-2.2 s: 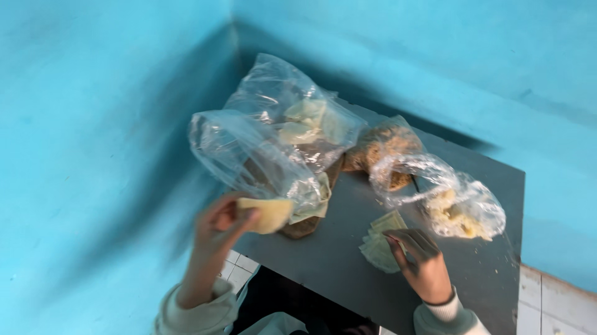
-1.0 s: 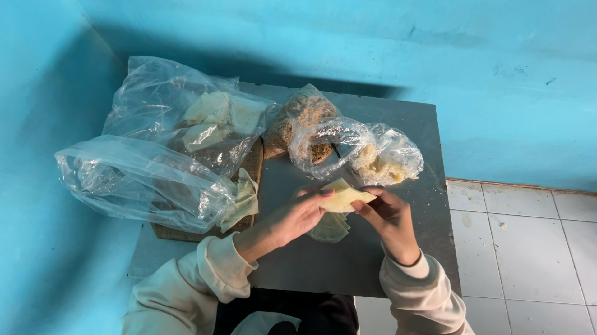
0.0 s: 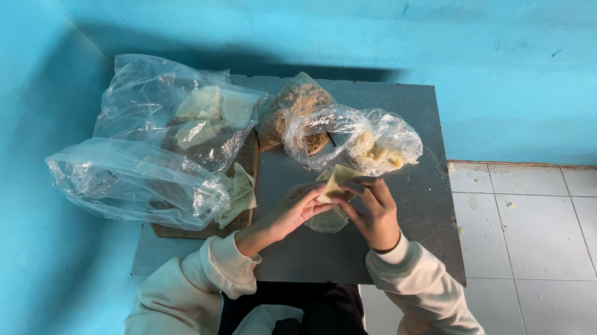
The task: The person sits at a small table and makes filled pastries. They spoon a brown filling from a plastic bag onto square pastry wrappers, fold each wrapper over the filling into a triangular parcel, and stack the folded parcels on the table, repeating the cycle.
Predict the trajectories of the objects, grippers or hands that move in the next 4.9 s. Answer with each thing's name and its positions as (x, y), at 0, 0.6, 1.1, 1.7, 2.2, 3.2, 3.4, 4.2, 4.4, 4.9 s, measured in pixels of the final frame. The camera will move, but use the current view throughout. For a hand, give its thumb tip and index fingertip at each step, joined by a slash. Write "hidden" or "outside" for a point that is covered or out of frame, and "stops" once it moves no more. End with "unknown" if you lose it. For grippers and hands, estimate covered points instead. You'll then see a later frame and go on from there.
bunch of pale yellow pastry wrappers: (340, 184) (334, 183) (332, 181) (318, 171) (324, 169) (318, 162) (319, 163) (320, 173) (317, 185) (316, 191)
thin single pastry wrapper: hidden hidden hidden (349, 178) (328, 200) (327, 210) (327, 209) (330, 202) (328, 214) (330, 220)
left hand: (318, 185)/(336, 187) (330, 200)/(337, 184) (330, 197)/(336, 189) (305, 172)/(309, 157) (328, 190)/(330, 161) (322, 185)/(324, 154) (322, 185)/(325, 155) (320, 197)/(320, 166) (322, 218)/(319, 176) (322, 223)/(324, 187)
right hand: (337, 201)/(347, 183) (341, 193)/(345, 183) (339, 193)/(341, 181) (366, 180)/(363, 176) (342, 200)/(341, 190) (336, 201)/(334, 185) (334, 201)/(333, 185) (343, 210)/(342, 203) (351, 222)/(346, 217) (348, 229)/(343, 224)

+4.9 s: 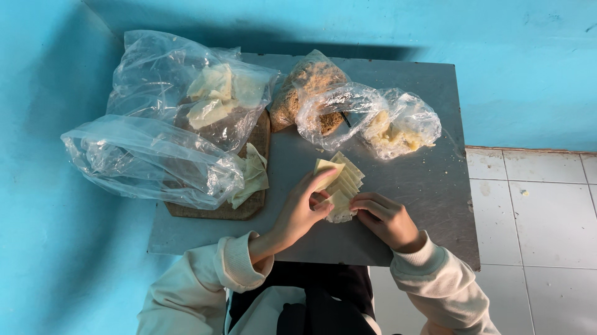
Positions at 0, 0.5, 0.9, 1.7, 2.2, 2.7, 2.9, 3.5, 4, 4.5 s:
bunch of pale yellow pastry wrappers: (327, 174) (326, 173) (324, 172) (347, 166) (343, 174) (349, 172) (348, 172) (344, 167) stops
left hand: (333, 206)/(335, 170) (331, 206)/(335, 170) (326, 204)/(333, 168) (336, 178)/(337, 143) (333, 171)/(332, 141) (334, 179)/(343, 172) (334, 178)/(344, 176) (337, 180)/(345, 178) (337, 181)/(344, 177) (337, 180)/(346, 171)
right hand: (359, 213)/(354, 208) (358, 213)/(353, 206) (356, 214)/(352, 207) (369, 172)/(366, 152) (355, 174)/(355, 162) (357, 168)/(358, 157) (353, 170)/(363, 152) (346, 178)/(347, 168) (349, 175)/(348, 167) (348, 177)/(349, 173)

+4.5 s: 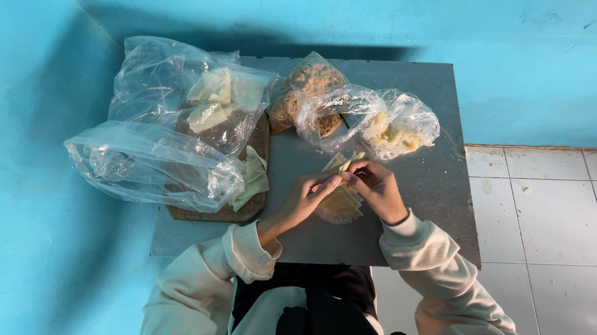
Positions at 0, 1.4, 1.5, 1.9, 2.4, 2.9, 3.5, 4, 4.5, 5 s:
left hand: (337, 181)/(346, 172) (335, 183)/(343, 169) (336, 184)/(343, 169) (336, 186)/(345, 169) (338, 185)/(348, 173) (337, 185)/(338, 183) (335, 179)/(343, 166) stops

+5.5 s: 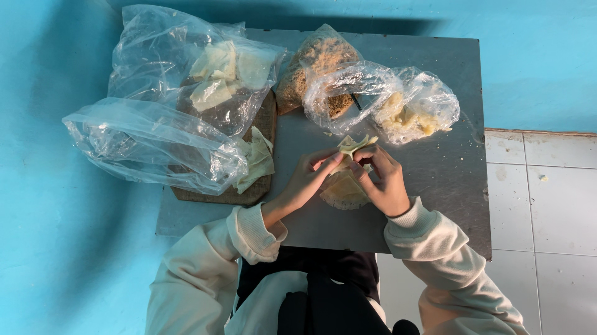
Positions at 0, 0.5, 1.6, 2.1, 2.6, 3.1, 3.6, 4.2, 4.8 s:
bunch of pale yellow pastry wrappers: (349, 154) (347, 154) (334, 149) (334, 139) (337, 137) (323, 164) (320, 175) (281, 165) (246, 161)
thin single pastry wrapper: hidden hidden (364, 157) (382, 156) (350, 162) (345, 195) (345, 201) stops
left hand: (340, 156)/(349, 152) (344, 165)/(347, 156) (324, 138)/(334, 137) (323, 140)/(336, 132) (344, 168)/(344, 132) (336, 196)/(329, 159) (336, 200)/(330, 167) (290, 180)/(280, 155) (257, 178)/(246, 159)
right hand: (354, 165)/(357, 159) (349, 169)/(353, 161) (380, 153)/(380, 153) (396, 144)/(395, 145) (369, 156)/(370, 143) (356, 196)/(360, 188) (352, 203)/(358, 194) (352, 203)/(356, 196) (418, 169)/(416, 160)

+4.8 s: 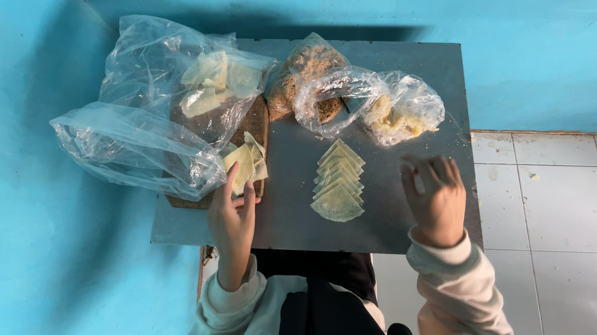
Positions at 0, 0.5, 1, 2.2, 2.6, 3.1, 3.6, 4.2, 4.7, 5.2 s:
left hand: (251, 184)/(240, 166) (302, 196)/(299, 180) (323, 167)/(325, 164) (327, 181)/(329, 180) (330, 182)/(322, 144) (336, 201)/(326, 146) (336, 205)/(339, 160) (338, 203)/(336, 168) (335, 207)/(332, 157) (336, 208)/(332, 157)
right hand: (409, 170)/(407, 161) (375, 133)/(389, 109) (371, 141)/(389, 121) (383, 147)/(395, 134) (376, 169)/(373, 148) (354, 209)/(343, 191) (352, 210)/(340, 185) (350, 210)/(352, 182) (354, 215)/(340, 193) (352, 208)/(340, 179)

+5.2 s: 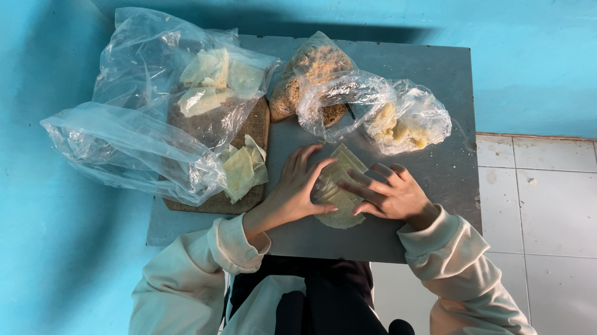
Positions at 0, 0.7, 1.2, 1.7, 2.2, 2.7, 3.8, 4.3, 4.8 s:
left hand: (335, 212)/(333, 160) (336, 212)/(334, 161) (331, 193)/(328, 153) (329, 191)/(326, 153) (328, 190)/(325, 153) (326, 189)/(323, 152) (331, 193)/(329, 156) (333, 193)/(330, 156) (326, 194)/(325, 156)
right hand: (351, 212)/(340, 183) (349, 198)/(346, 169) (380, 152)/(399, 125) (379, 153)/(393, 135) (372, 158)/(399, 139) (361, 191)/(351, 168) (352, 195)/(343, 171) (356, 181)/(348, 159) (378, 157)/(392, 136)

